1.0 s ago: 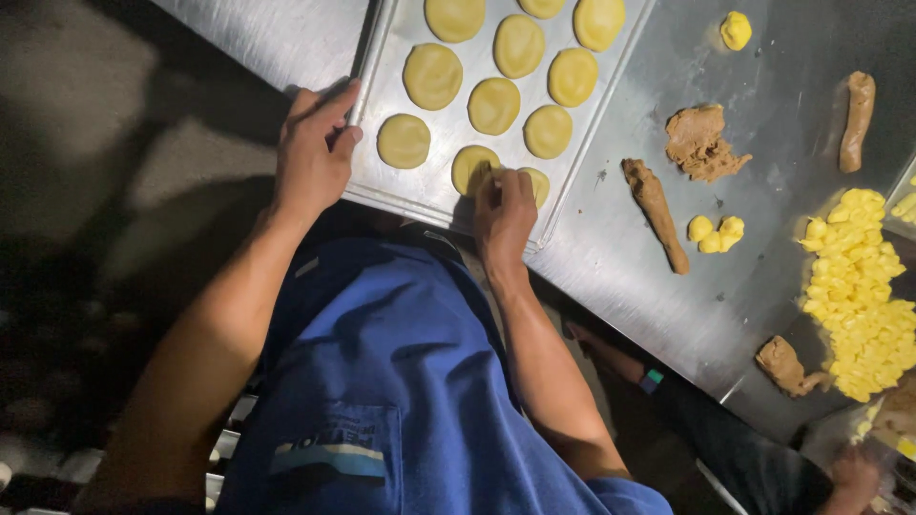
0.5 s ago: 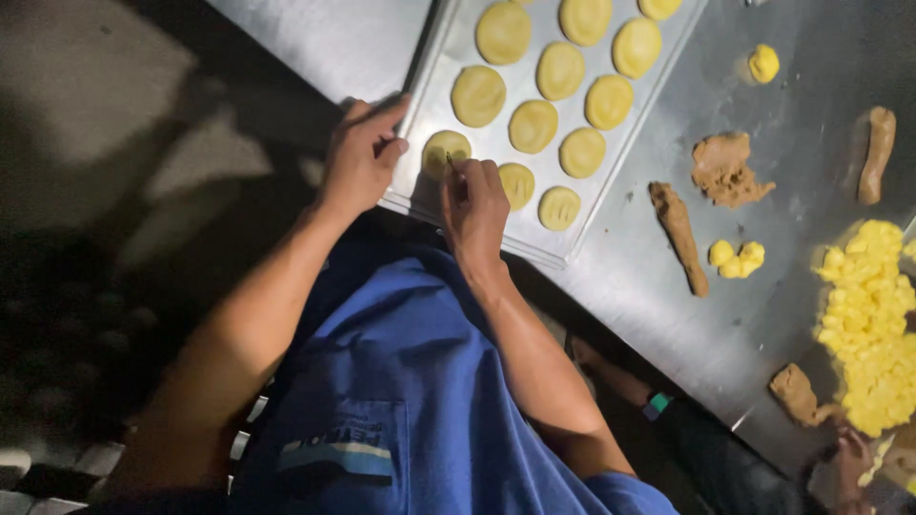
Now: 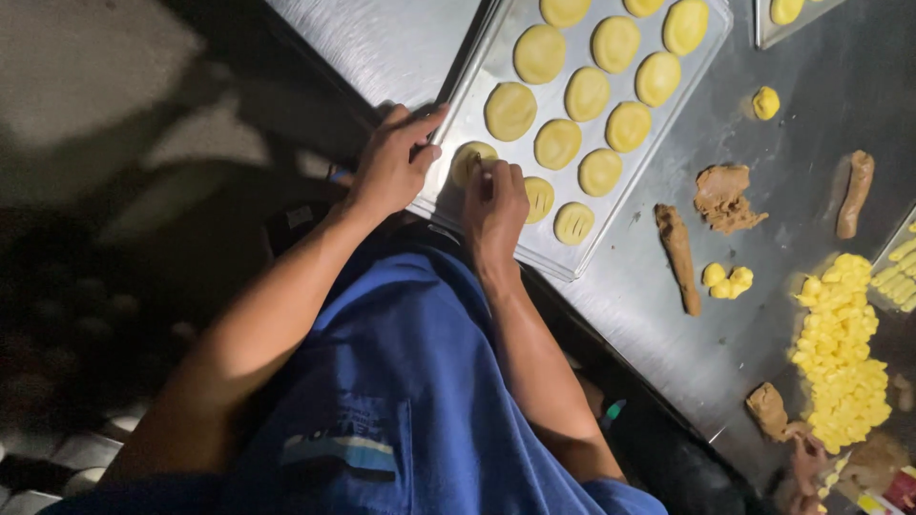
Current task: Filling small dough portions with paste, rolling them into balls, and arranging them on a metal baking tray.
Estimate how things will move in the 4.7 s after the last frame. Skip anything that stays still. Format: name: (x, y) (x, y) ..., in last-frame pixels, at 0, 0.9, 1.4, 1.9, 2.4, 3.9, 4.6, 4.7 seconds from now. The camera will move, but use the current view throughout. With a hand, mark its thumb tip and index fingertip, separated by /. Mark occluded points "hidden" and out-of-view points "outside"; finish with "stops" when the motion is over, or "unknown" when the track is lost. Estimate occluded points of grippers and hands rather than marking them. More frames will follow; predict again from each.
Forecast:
small thin scoring blade: (477, 162) (515, 134) (525, 115) (527, 123) (567, 158) (620, 189) (636, 206) (629, 199)
right hand: (477, 172)/(486, 185) (510, 143)/(518, 145) (513, 128)/(524, 130) (526, 133)/(535, 138) (558, 166)/(569, 168) (612, 191)/(619, 199) (623, 209)/(632, 214) (625, 208)/(633, 215)

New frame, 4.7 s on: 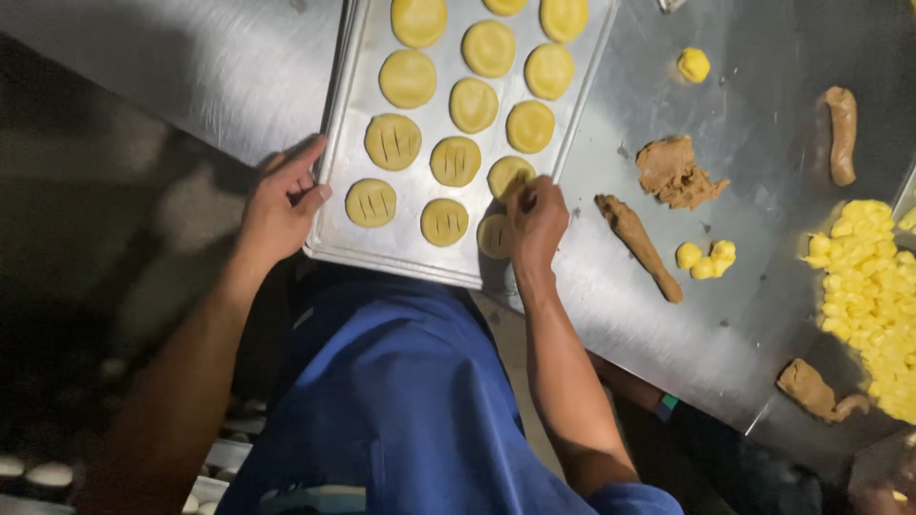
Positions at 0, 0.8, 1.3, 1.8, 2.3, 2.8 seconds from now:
small thin scoring blade: (521, 182) (520, 151) (534, 129) (454, 119) (462, 115) (467, 133)
left hand: (329, 196)/(323, 147) (324, 201)/(315, 151) (322, 201)/(314, 154) (321, 204)/(312, 157) stops
right hand: (520, 191)/(530, 196) (517, 154)/(525, 155) (528, 144)/(536, 143) (452, 131)/(459, 129) (460, 122)/(468, 127) (463, 141)/(472, 146)

